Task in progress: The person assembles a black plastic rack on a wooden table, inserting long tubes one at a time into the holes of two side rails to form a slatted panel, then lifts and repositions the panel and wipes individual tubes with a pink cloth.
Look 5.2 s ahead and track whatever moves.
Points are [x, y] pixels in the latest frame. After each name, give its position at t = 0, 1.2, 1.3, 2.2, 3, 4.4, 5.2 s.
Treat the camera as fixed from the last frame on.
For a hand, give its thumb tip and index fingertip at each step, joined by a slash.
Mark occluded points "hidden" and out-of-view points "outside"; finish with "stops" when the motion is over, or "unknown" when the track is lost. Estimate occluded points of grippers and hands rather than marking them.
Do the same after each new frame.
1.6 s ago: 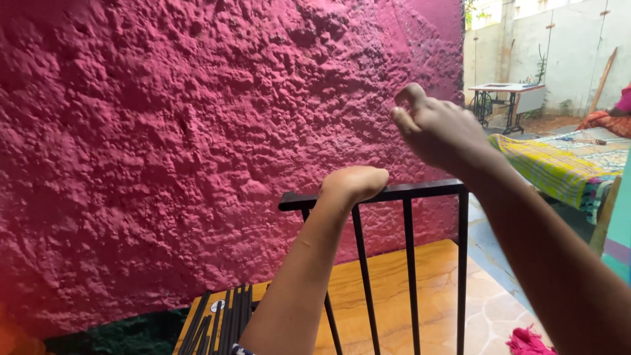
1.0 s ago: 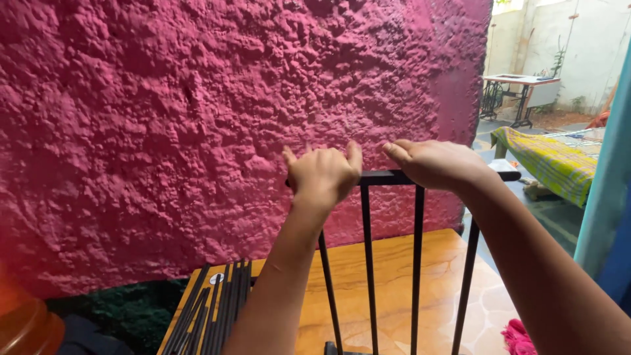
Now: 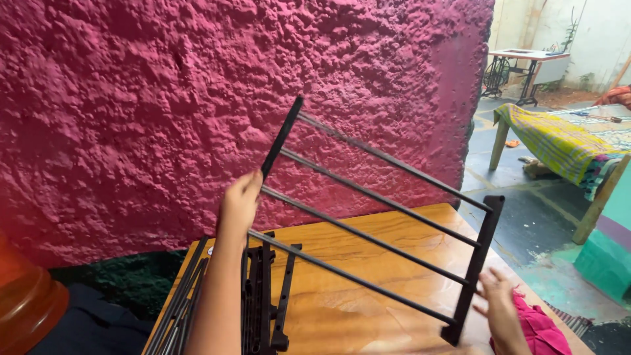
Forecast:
black slatted rack panel: [367, 222] [369, 278] [370, 277] [344, 270] [387, 246] [339, 266] [337, 264]
left hand: [260, 168]/[264, 171] [280, 266]/[278, 260] [278, 267]/[280, 263] [230, 269]/[236, 263] [282, 240]/[260, 224] [351, 320]/[337, 305] [347, 318]/[341, 315]
right hand: [486, 276]/[489, 268] [471, 301]/[466, 303] [471, 307]/[466, 305] [445, 277]/[445, 262] [506, 266]/[511, 262] [359, 318]/[363, 304] [354, 317]/[358, 309]

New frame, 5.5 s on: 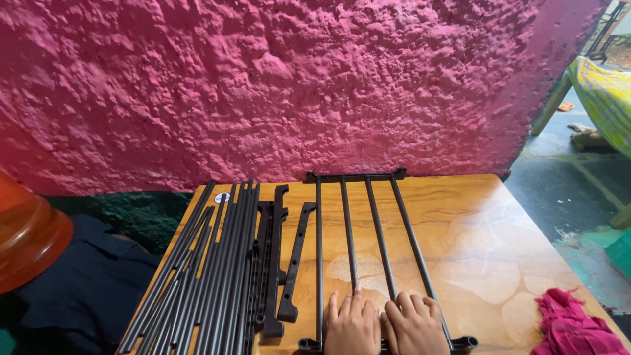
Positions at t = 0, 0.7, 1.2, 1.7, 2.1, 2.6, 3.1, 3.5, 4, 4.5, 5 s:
black slatted rack panel: [368, 251] [364, 263] [364, 264] [365, 252] [364, 252] [370, 262] [370, 257] [369, 254] [384, 259] [375, 261] [371, 254]
left hand: [375, 315]/[367, 308] outside/[309, 315] outside/[314, 345] outside/[314, 346] outside/[314, 345] outside/[343, 331] outside/[359, 348] outside/[360, 347] outside/[392, 325] outside/[421, 327] outside/[432, 310]
right hand: [384, 315]/[390, 309] outside/[379, 335] outside/[366, 333] outside/[367, 325] outside/[366, 323] outside/[392, 330] outside/[409, 339] outside/[413, 340] [427, 352]/[442, 326] [474, 354]/[467, 336] outside/[466, 334]

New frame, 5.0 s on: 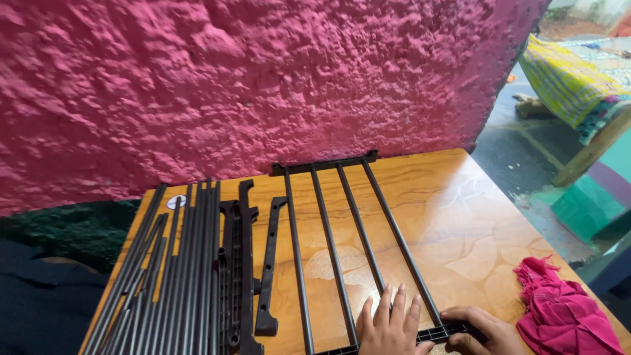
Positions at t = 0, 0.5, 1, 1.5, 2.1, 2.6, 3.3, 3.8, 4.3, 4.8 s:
black slatted rack panel: [345, 247] [343, 249] [353, 244] [348, 249] [399, 243] [400, 227] [390, 208] [382, 204] stops
pink cloth: [562, 312] [562, 312] [562, 312] [562, 312] [562, 312] [562, 312] [562, 312] [574, 310] [473, 328] [467, 322]
left hand: [431, 350]/[414, 299] [422, 321]/[420, 310] [446, 347]/[427, 318] [282, 241]/[273, 207] [296, 223]/[298, 226] [401, 287]/[384, 253] [359, 258]/[369, 241] [356, 256]/[359, 243] [365, 259]/[368, 251] [371, 263]/[369, 250]
right hand: [453, 340]/[446, 316] [457, 343]/[454, 324] [475, 320]/[470, 298] [511, 306]/[494, 284] [523, 301]/[512, 281] [496, 299]/[486, 287] [493, 303]/[488, 294] [522, 301]/[543, 282] [416, 336]/[412, 329] [414, 326]/[413, 309]

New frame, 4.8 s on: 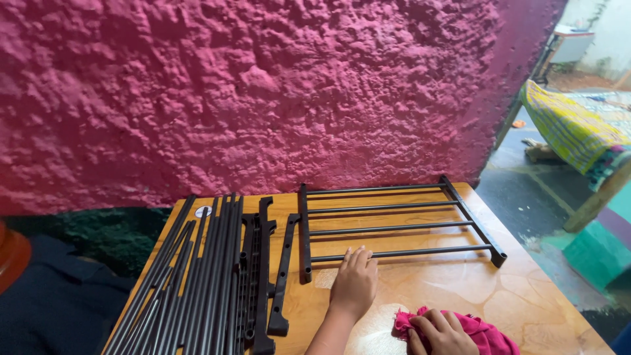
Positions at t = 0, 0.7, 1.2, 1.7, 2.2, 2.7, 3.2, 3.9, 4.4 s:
pink cloth: [463, 333] [441, 319] [437, 316] [420, 311] [414, 307] [432, 317] [374, 284] [387, 285] [378, 298]
short black tube: hidden hidden hidden hidden hidden [140, 315] [368, 285] [383, 300] [370, 299]
left hand: [375, 269]/[374, 258] [213, 320]/[205, 320] outside outside outside outside/[138, 350] [355, 311]/[357, 292] [372, 317]/[370, 309] [364, 303]/[357, 316]
right hand: [413, 331]/[412, 315] [410, 337]/[403, 321] [409, 332]/[406, 320] [412, 323]/[414, 314] [409, 315]/[412, 309] [423, 318]/[427, 306] [400, 258]/[390, 257] [426, 254]/[417, 254] [406, 267]/[391, 268]

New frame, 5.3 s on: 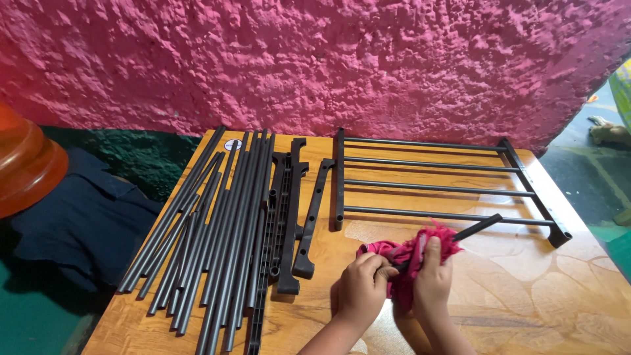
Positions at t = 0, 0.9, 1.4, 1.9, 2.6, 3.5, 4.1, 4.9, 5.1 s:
pink cloth: [412, 261] [372, 275] [370, 275] [374, 278] [384, 274] [423, 273] [423, 268] [415, 269] [407, 273]
short black tube: [444, 244] [352, 224] [343, 217] [335, 226] [367, 214] [413, 259] [419, 250] [428, 246] [427, 240]
left hand: [392, 267]/[389, 268] [362, 238]/[368, 236] [358, 233]/[361, 224] [343, 231]/[352, 228] [360, 236]/[376, 233] [402, 275]/[401, 259] [386, 252]/[378, 273] [400, 269]/[395, 267] [398, 271]/[393, 271]
right hand: [437, 241]/[422, 243] [378, 263]/[376, 258] [381, 266]/[378, 255] [384, 270]/[378, 252] [416, 249]/[400, 238] [455, 229]/[441, 234] [472, 231]/[459, 233] [451, 232]/[440, 232] [433, 236]/[422, 235]

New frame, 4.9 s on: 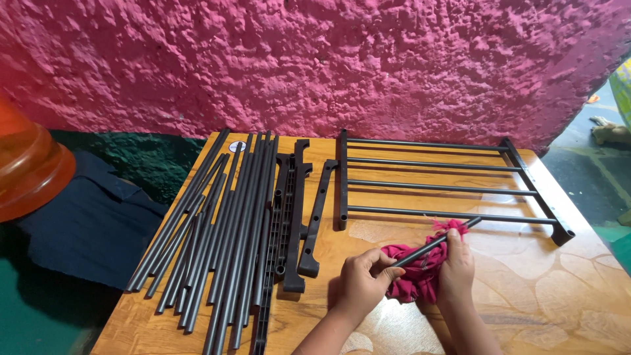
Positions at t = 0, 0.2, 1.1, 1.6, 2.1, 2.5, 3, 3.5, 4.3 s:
pink cloth: [419, 269] [411, 273] [381, 275] [374, 275] [374, 279] [372, 275] [385, 276] [387, 275] [380, 278]
short black tube: [432, 246] [430, 239] [377, 229] [337, 230] [330, 224] [334, 224] [339, 231] [362, 204] [306, 212]
left hand: [404, 268]/[399, 267] [402, 271]/[398, 271] [378, 245]/[381, 239] [336, 229]/[349, 230] [336, 228]/[347, 222] [344, 228]/[348, 228] [372, 242]/[358, 236] [372, 241]/[363, 224] [313, 235]/[309, 224]
right hand: [455, 232]/[444, 232] [437, 237]/[426, 236] [378, 274]/[383, 270] [368, 281]/[381, 279] [374, 275]/[374, 269] [375, 271]/[376, 262] [384, 256]/[382, 254] stops

